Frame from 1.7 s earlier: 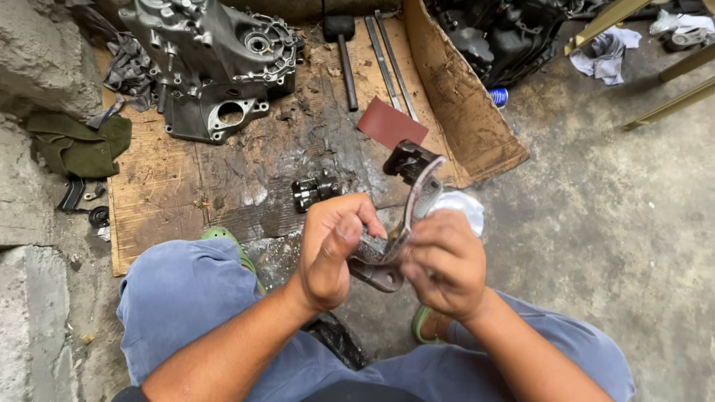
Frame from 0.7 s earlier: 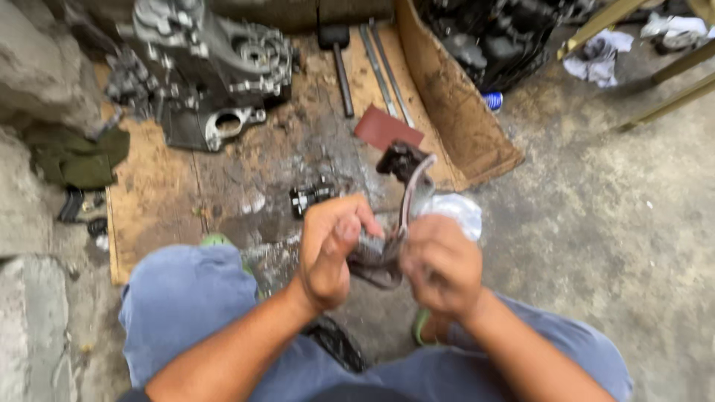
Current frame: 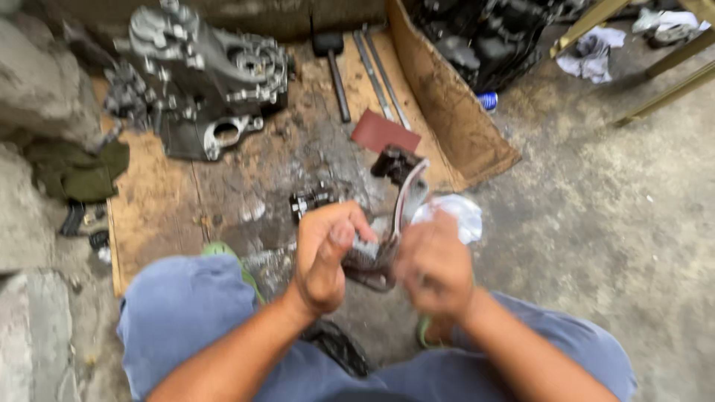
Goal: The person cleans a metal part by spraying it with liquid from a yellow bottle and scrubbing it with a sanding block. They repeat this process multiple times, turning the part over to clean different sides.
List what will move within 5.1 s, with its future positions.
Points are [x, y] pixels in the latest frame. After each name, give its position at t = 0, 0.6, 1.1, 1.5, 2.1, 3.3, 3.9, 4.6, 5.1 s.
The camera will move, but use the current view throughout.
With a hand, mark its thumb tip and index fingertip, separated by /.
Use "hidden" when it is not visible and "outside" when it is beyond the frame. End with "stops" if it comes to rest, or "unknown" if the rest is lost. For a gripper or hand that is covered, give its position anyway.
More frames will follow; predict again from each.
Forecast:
right hand: [388, 274]/[392, 281] [379, 280]/[379, 274] [382, 280]/[379, 271] [395, 271]/[400, 269] [385, 288]/[382, 285] [382, 289]/[395, 283] [393, 253]/[395, 246] [376, 288]/[378, 274] [374, 299]/[380, 285]

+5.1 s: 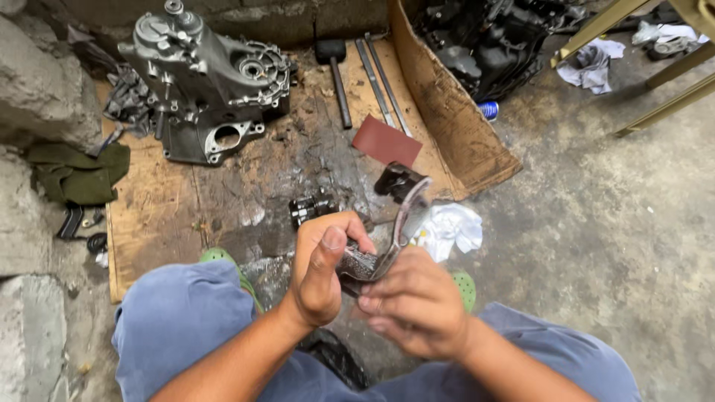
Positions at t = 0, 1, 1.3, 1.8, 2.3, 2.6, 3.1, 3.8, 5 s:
left hand: [337, 242]/[362, 255] [333, 241]/[361, 255] [336, 240]/[363, 255] [333, 240]/[361, 257] [333, 235]/[361, 254] [332, 237]/[360, 254] [326, 234]/[358, 254] [329, 237]/[356, 254] [323, 237]/[353, 253]
right hand: [376, 312]/[382, 297] [380, 296]/[390, 288] [379, 314]/[383, 302] [379, 311]/[383, 301] [378, 301]/[391, 295] [378, 306]/[384, 293] [377, 297]/[394, 294] [384, 280]/[394, 277] [381, 273]/[389, 271]

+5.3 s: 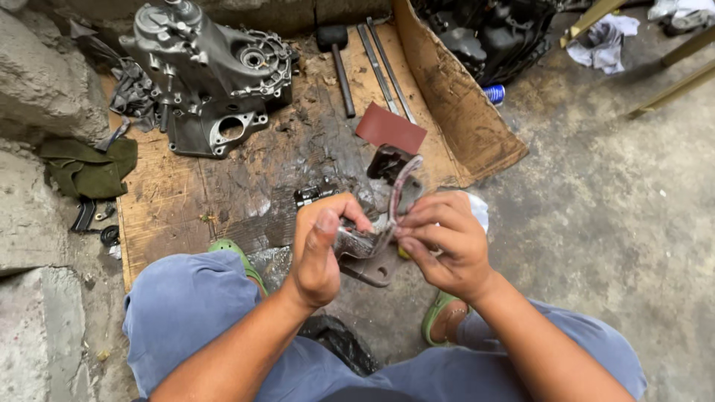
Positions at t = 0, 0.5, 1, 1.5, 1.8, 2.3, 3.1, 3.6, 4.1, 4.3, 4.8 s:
curved metal bracket: [385, 224] [391, 229] [389, 222] [383, 223] [383, 224] [374, 219] [380, 227] [384, 233] [378, 221] [375, 228] [365, 208]
small worn sandpaper piece: hidden hidden hidden hidden hidden [435, 201] hidden hidden hidden [412, 215] [408, 192]
left hand: [327, 215]/[360, 233] [327, 218]/[360, 237] [327, 218]/[360, 237] [322, 209]/[357, 234] [323, 205]/[359, 233] [295, 189]/[344, 226] [314, 186]/[357, 228] [320, 199]/[359, 233] [304, 196]/[352, 229] [292, 180]/[346, 225] [315, 167]/[342, 214]
right hand: [389, 249]/[392, 243] [376, 281]/[380, 271] [376, 276]/[382, 266] [387, 264]/[398, 265] [382, 277]/[389, 274] [441, 208]/[437, 205] [394, 273]/[390, 258] [396, 257]/[398, 252] [390, 284]/[385, 277] [419, 229]/[412, 223] [410, 231]/[408, 203]

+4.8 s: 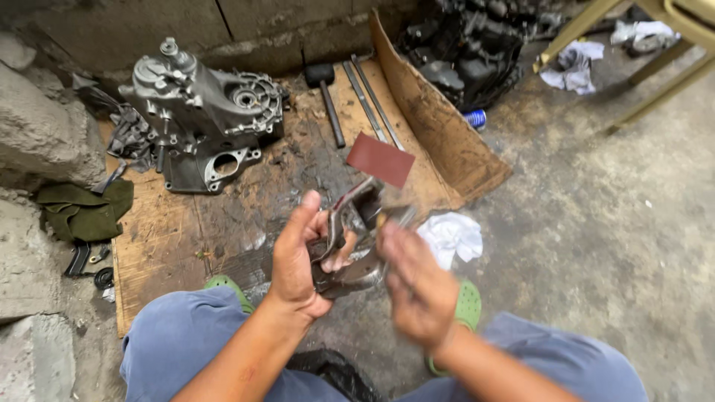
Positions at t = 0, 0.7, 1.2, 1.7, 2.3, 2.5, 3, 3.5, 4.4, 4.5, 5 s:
curved metal bracket: [355, 237] [353, 263] [352, 292] [340, 308] [335, 308] [338, 311] [332, 315] [340, 303] [328, 302] stops
small worn sandpaper piece: [393, 220] [373, 255] [370, 263] [351, 301] [349, 307] [351, 298] [348, 317] [364, 294] [350, 290] [349, 292] [342, 293]
left hand: [306, 201]/[334, 244] [353, 250]/[346, 248] [352, 286]/[350, 281] [338, 286]/[341, 296] [327, 284]/[334, 309] [325, 284]/[333, 307] [323, 286]/[330, 306] [335, 275]/[335, 294] [317, 271]/[329, 288] stops
right hand: [398, 256]/[394, 230] [384, 271]/[378, 254] [373, 265]/[371, 258] [345, 305]/[351, 293] [342, 305]/[351, 303] [343, 303]/[351, 304] [340, 305]/[349, 301] [351, 291]/[359, 291] [338, 289]/[342, 293] [337, 288]/[341, 295] [333, 286]/[340, 291]

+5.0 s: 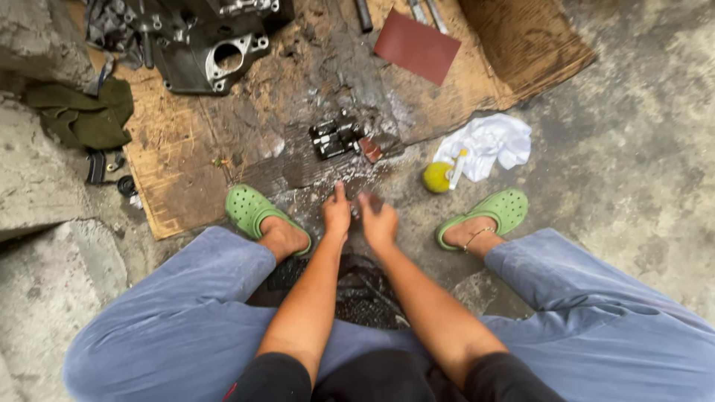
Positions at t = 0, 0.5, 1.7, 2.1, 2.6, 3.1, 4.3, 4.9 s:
small worn sandpaper piece: [372, 202] [375, 202] [374, 195] [371, 195] [361, 212] [365, 193] [369, 188] [370, 202]
left hand: [341, 178]/[353, 198] [344, 183]/[351, 198] [335, 181]/[348, 198] [332, 182]/[346, 200] [330, 182]/[345, 204] [326, 182]/[338, 199] [332, 192]/[340, 206] [341, 189]/[351, 204]

